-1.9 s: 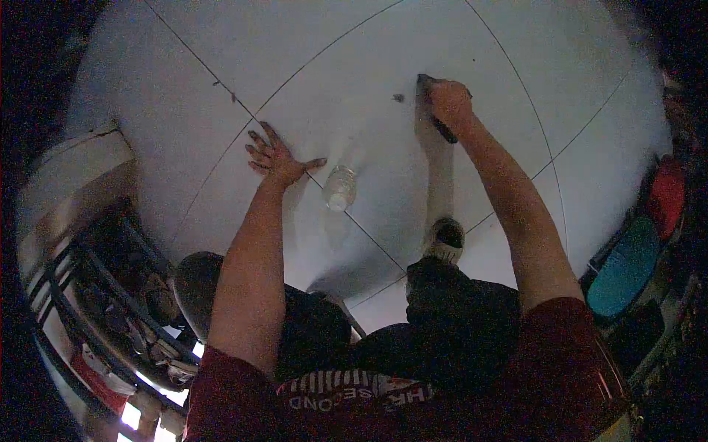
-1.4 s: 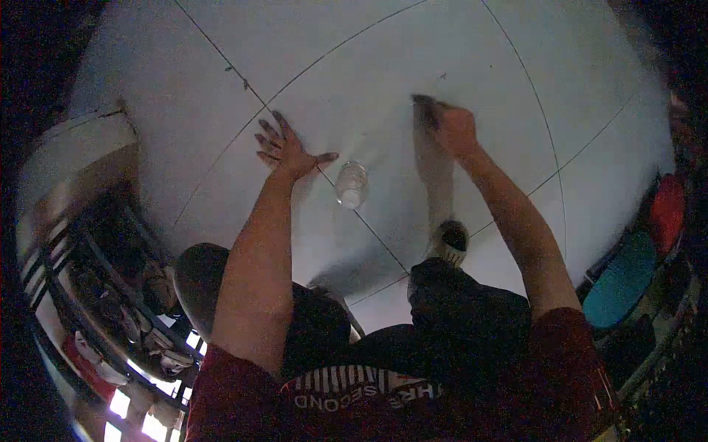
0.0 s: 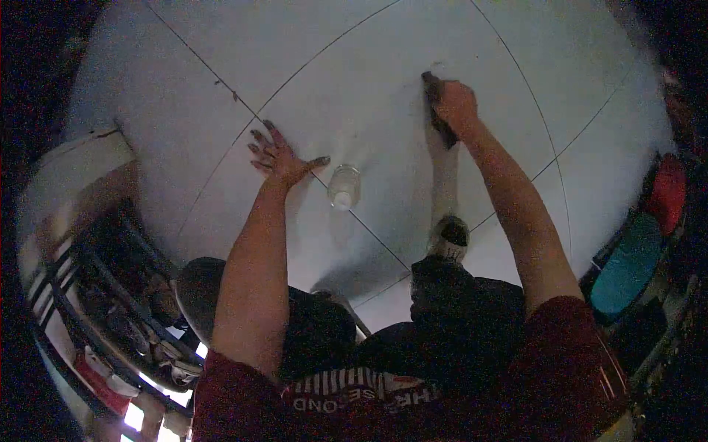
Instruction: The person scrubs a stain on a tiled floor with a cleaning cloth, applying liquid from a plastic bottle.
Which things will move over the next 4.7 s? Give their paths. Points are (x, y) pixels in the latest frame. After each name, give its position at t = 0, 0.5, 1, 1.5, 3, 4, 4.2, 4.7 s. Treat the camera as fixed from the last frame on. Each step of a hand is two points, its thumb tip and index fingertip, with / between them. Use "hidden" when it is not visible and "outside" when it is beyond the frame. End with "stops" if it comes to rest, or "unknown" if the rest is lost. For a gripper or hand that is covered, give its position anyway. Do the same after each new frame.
clear plastic bottle with white cap: (344, 187) (344, 187) (344, 187) (368, 157) (356, 119) (338, 139) stops
dark grey cleaning cloth: (437, 110) (441, 116) (432, 140) (443, 171) (466, 202) (462, 139) stops
left hand: (326, 162)/(264, 123) (328, 162)/(264, 124) (323, 160)/(265, 126) (396, 172)/(358, 140) (379, 128)/(344, 101) (362, 149)/(324, 120) stops
right hand: (436, 97)/(434, 85) (436, 97)/(431, 80) (432, 134)/(432, 117) (446, 177)/(442, 160) (467, 205)/(469, 192) (453, 105)/(446, 78) (453, 106)/(448, 83) (451, 111)/(443, 88)

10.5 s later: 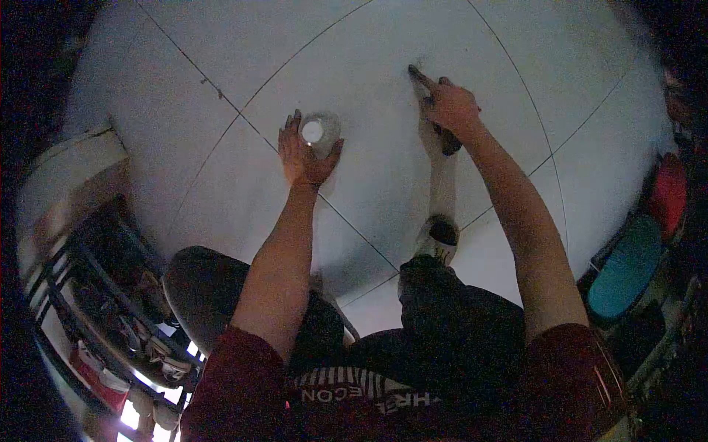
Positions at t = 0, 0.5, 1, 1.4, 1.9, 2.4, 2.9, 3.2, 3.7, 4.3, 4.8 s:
dark grey cleaning cloth: (446, 136) (446, 133) (490, 58) (420, 48) (376, 83) (402, 68) (415, 59) (407, 115) (422, 97) (487, 32) (416, 130)
right hand: (431, 102)/(420, 73) (442, 126)/(452, 105) (492, 59)/(489, 49) (410, 83)/(407, 64) (376, 125)/(365, 101) (404, 90)/(401, 68) (411, 85)/(409, 65) (405, 138)/(388, 111) (431, 122)/(422, 98) (472, 43)/(481, 22) (420, 149)/(415, 137)

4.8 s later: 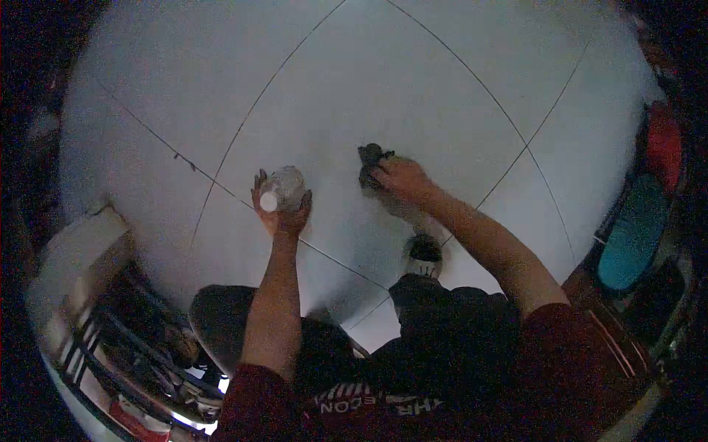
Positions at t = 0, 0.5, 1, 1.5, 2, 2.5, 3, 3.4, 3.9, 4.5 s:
clear plastic bottle with white cap: (282, 189) (280, 189) (280, 186) (278, 186) (280, 189) (281, 190) (316, 121) hidden hidden hidden
dark grey cleaning cloth: (374, 166) (436, 50) (364, 226) (416, 83) (340, 214) (461, 107) (387, 145) outside hidden hidden
left hand: (307, 192)/(281, 171) (306, 195)/(279, 174) (306, 194)/(277, 174) (304, 193)/(278, 172) (306, 193)/(280, 174) (286, 187)/(273, 173) (350, 123)/(301, 107) unknown
right hand: (381, 184)/(375, 173) (425, 48)/(441, 39) (361, 230)/(354, 220) (415, 95)/(415, 74) (359, 226)/(342, 217) (468, 117)/(470, 101) (406, 117)/(376, 150) outside/(540, 10) unknown

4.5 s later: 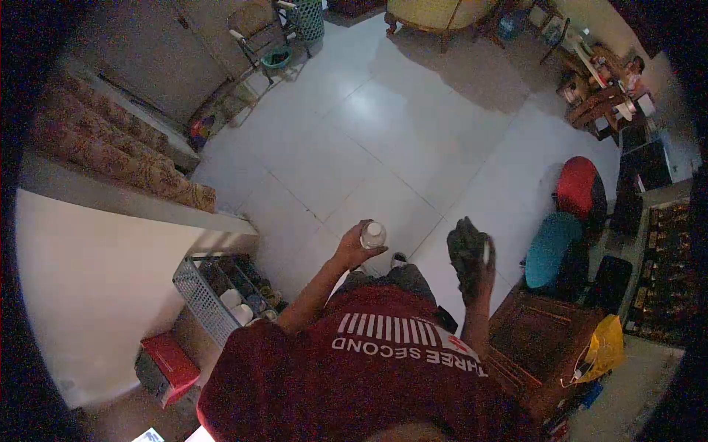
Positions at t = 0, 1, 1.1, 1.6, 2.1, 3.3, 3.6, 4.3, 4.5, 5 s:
clear plastic bottle with white cap: (373, 234) (431, 146) (434, 137) (440, 95) (431, 58) (440, 87) (442, 87) (442, 88) (441, 87) (440, 83)
dark grey cleaning cloth: (467, 256) (518, 170) (511, 156) (488, 113) (472, 76) (457, 88) stops
left hand: (385, 251)/(371, 223) (443, 158)/(428, 138) (448, 148)/(433, 131) (448, 104)/(436, 90) (439, 63)/(427, 55) (441, 89)/(438, 82) stops
right hand: (478, 250)/(477, 236) (523, 154)/(514, 151) (516, 146)/(507, 145) (489, 98)/(483, 102) (477, 71)/(473, 76) (457, 87)/(454, 89) (454, 88)/(451, 91) stops

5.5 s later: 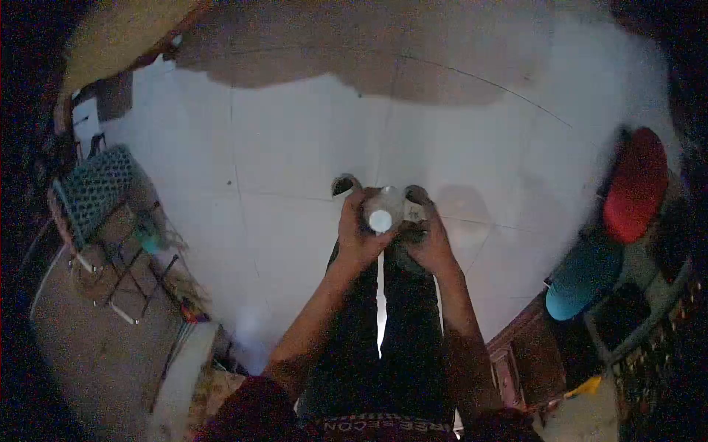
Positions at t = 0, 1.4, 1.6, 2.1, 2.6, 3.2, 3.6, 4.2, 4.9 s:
clear plastic bottle with white cap: (383, 211) (530, 96) (525, 89) (519, 105) (529, 123) (527, 132) (524, 144) (508, 116) (511, 123)
dark grey cleaning cloth: (412, 238) (509, 145) (509, 159) (508, 149) (511, 136) (509, 119) (504, 125) (502, 119) (502, 119)
left hand: (403, 224)/(371, 192) (522, 146)/(501, 148) (516, 146)/(497, 155) (521, 135)/(493, 148) (525, 130)/(505, 133) (514, 122)/(501, 105) (511, 137)/(510, 123) (514, 127)/(501, 118) (514, 127)/(499, 113)
right hand: (396, 234)/(413, 192) (522, 99)/(537, 101) (518, 94)/(532, 97) (512, 110)/(523, 113) (518, 120)/(530, 118) (516, 138)/(533, 125) (514, 154)/(534, 133) (499, 120)/(513, 120) (500, 124)/(517, 122)

